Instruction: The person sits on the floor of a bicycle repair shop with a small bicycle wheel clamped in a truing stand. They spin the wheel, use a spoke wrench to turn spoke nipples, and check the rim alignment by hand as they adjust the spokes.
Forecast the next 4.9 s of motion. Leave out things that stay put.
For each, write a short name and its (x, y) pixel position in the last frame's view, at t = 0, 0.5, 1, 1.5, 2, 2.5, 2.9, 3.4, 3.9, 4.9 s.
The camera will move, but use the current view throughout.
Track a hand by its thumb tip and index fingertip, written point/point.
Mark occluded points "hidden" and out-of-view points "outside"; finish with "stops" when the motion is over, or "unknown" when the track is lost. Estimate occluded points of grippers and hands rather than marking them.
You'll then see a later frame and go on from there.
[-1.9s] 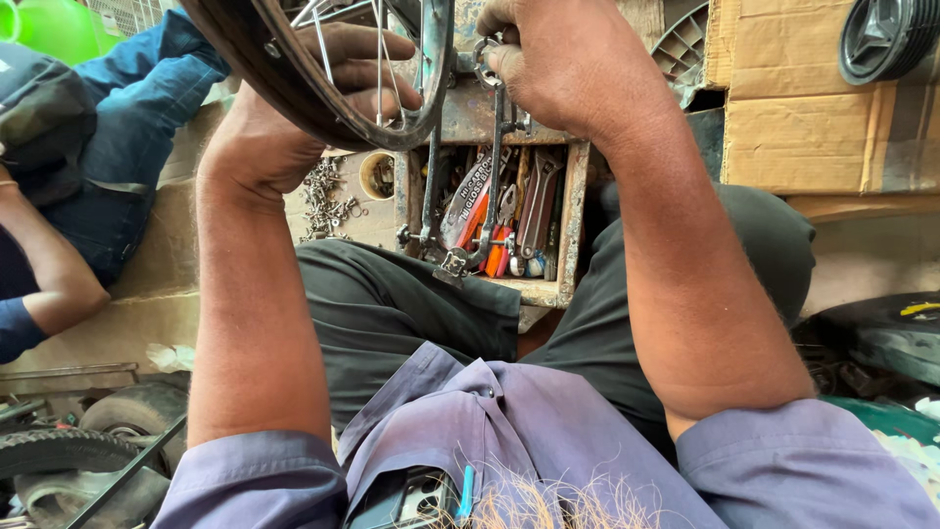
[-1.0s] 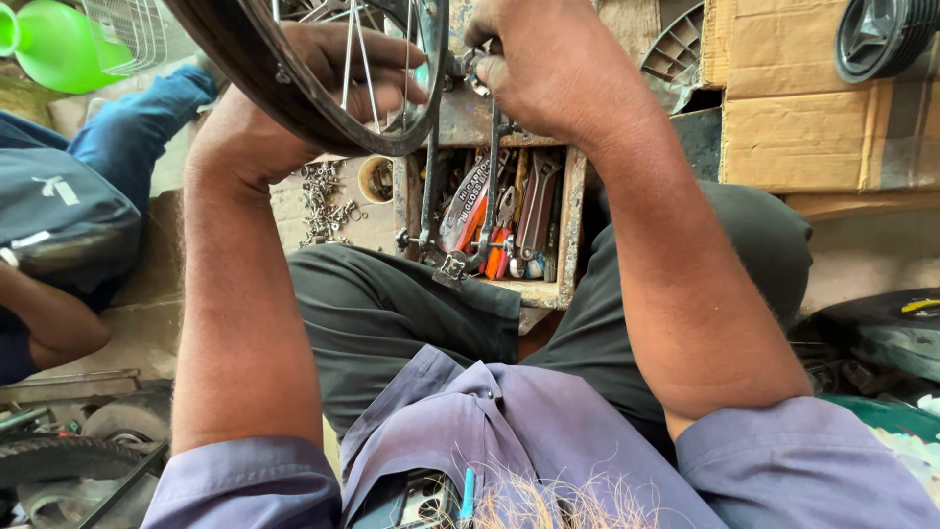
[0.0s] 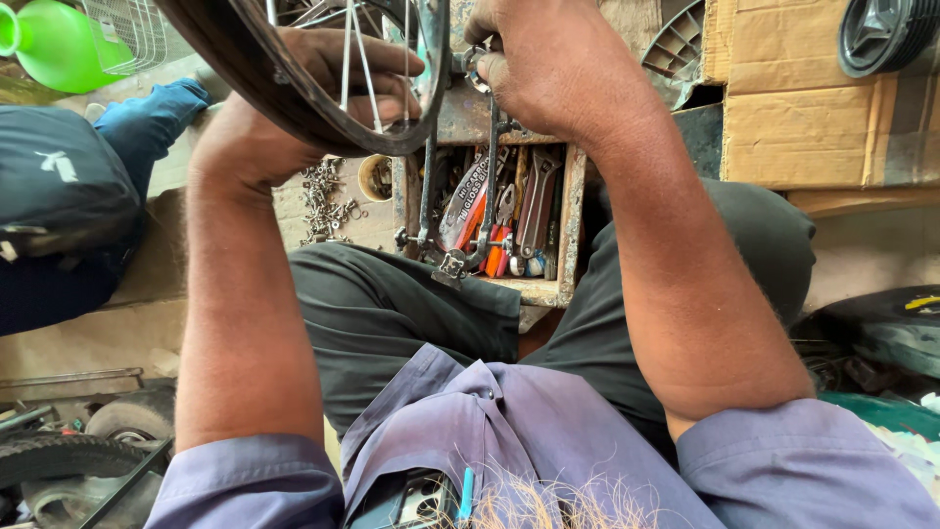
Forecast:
small spoked bicycle wheel: (316, 62) (314, 66) (314, 66) (314, 65) (318, 65) (320, 68) (340, 64) (347, 59) (335, 63) (346, 71)
left hand: (396, 107)/(405, 62) (391, 108)/(396, 68) (389, 121)/(392, 61) (401, 105)/(393, 70) (416, 98)/(379, 82) (415, 98)/(386, 71) (404, 94)/(387, 66) (406, 104)/(389, 68) (376, 93)/(373, 62) (432, 111)/(418, 80)

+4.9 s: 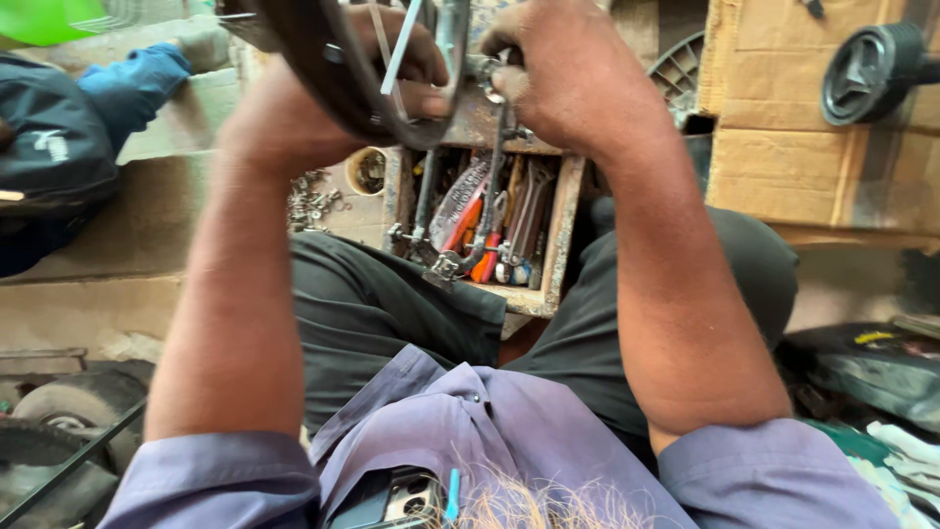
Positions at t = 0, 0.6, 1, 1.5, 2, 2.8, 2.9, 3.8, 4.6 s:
small spoked bicycle wheel: (367, 59) (364, 62) (350, 60) (353, 61) (352, 58) (340, 49) (342, 53) outside outside
left hand: (450, 109)/(437, 77) (441, 106)/(434, 77) (406, 78)/(416, 55) (429, 103)/(420, 75) (419, 83)/(416, 43) (413, 129)/(382, 89) (414, 127)/(384, 86) (428, 120)/(424, 111) (426, 118)/(430, 103)

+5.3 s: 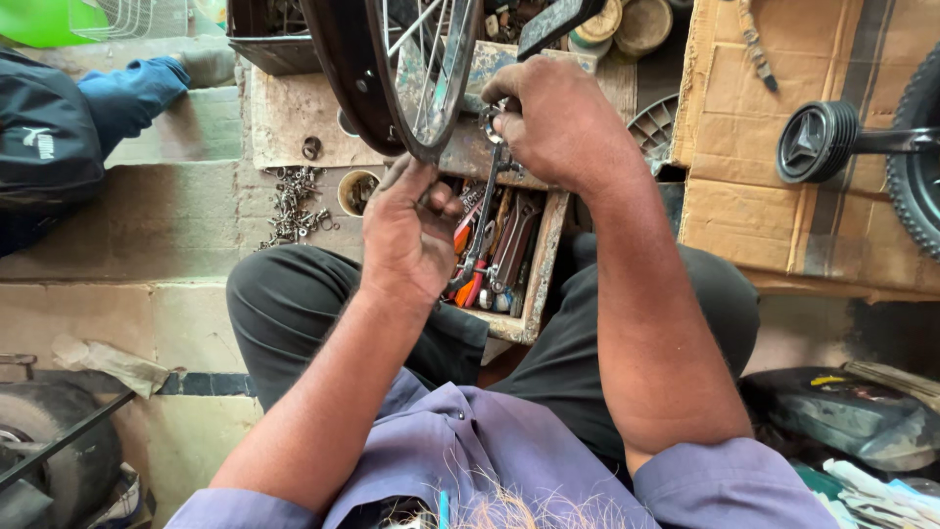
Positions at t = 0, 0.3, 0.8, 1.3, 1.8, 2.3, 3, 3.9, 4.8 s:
small spoked bicycle wheel: (394, 66) (396, 68) (379, 66) (372, 68) (368, 57) (371, 61) (369, 63) (382, 68) (396, 82)

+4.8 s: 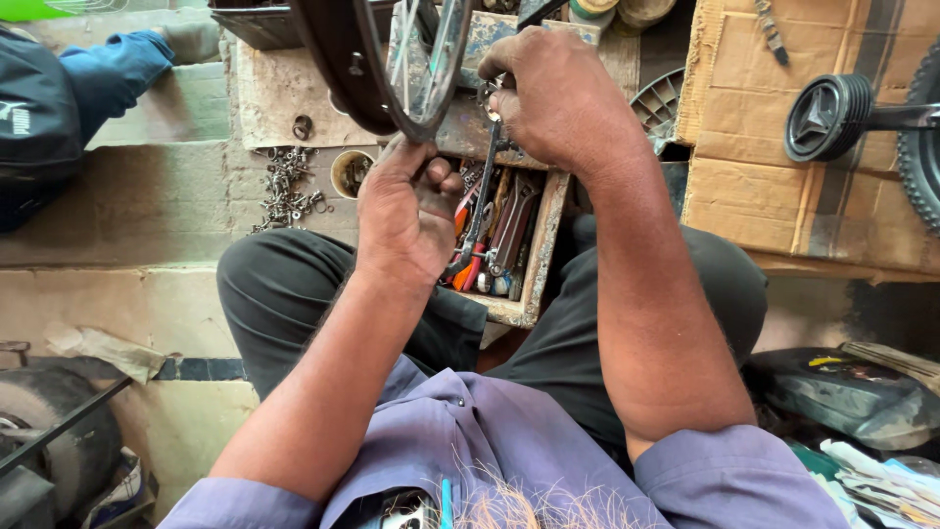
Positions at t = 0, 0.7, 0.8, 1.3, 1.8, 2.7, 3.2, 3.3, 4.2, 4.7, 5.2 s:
small spoked bicycle wheel: (385, 59) (387, 61) (390, 55) (390, 51) (394, 51) (391, 39) (394, 43) (388, 42) outside outside outside
small metal spoke wrench: (491, 98) (492, 100) (491, 98) (493, 98) (492, 98) (491, 95) (510, 57) (498, 63) hidden hidden hidden
left hand: (416, 129)/(413, 133) (419, 129)/(417, 124) (420, 131)/(418, 123) (420, 129)/(419, 122) (423, 129)/(423, 120) (425, 122)/(422, 114) (427, 126)/(425, 116) (423, 124)/(424, 117) (427, 118)/(430, 104) (426, 114)/(426, 103) (425, 111)/(429, 107)
right hand: (498, 101)/(487, 72) (496, 101)/(489, 72) (496, 102)/(488, 73) (496, 102)/(488, 71) (497, 101)/(485, 71) (496, 101)/(486, 74) (466, 68)/(476, 63) (448, 66)/(468, 65) (424, 89)/(443, 80) (431, 85)/(443, 77) (421, 94)/(432, 99)

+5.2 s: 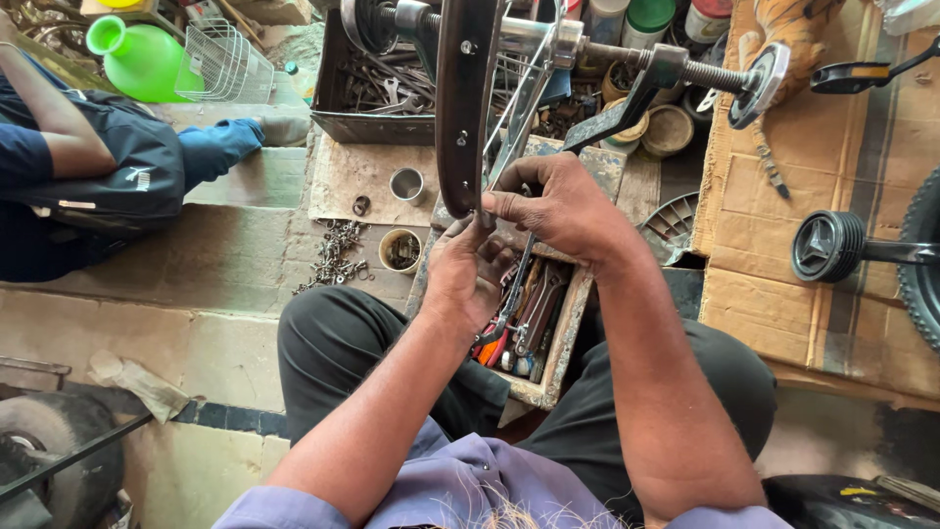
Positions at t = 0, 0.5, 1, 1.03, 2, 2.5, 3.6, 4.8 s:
small spoked bicycle wheel: (485, 85) (475, 110) (484, 82) (481, 81) (471, 86) (471, 93) (463, 127) (425, 144)
left hand: (483, 212)/(485, 209) (485, 218)/(487, 210) (486, 214)/(488, 204) (486, 213)/(488, 204) (479, 213)/(482, 205) (481, 211)/(483, 206) (480, 212)/(482, 207) (465, 210)/(464, 176)
right hand: (487, 202)/(493, 206) (515, 179)/(518, 174) (487, 194)/(504, 183) (487, 194)/(504, 183) (482, 193)/(494, 179) (482, 193)/(498, 181) (485, 192)/(500, 184) (511, 189)/(514, 181)

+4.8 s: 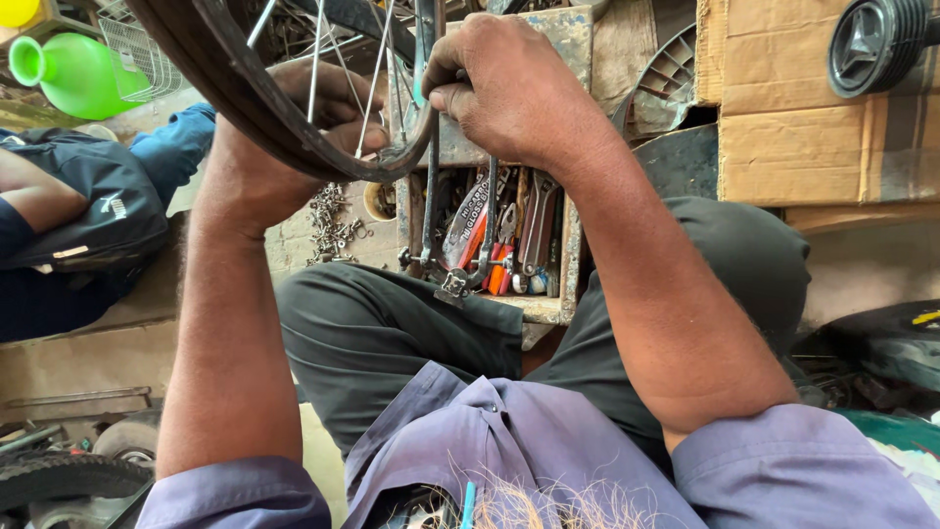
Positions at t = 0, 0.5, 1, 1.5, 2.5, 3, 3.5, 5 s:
small spoked bicycle wheel: (301, 73) (298, 75) (302, 76) (312, 87) (301, 89) (313, 93) (304, 91) (306, 89)
left hand: (383, 141)/(370, 98) (379, 144)/(370, 92) (412, 133)/(404, 108) (421, 143)/(415, 107) (383, 135)/(395, 90) (421, 146)/(417, 119) (408, 133)/(409, 95) (378, 121)/(381, 90)
right hand: (435, 94)/(437, 82) (437, 94)/(439, 85) (443, 91)/(438, 74) (445, 88)/(440, 60) (441, 93)/(441, 61) (448, 97)/(444, 64) (438, 100)/(443, 68) (433, 103)/(436, 74)

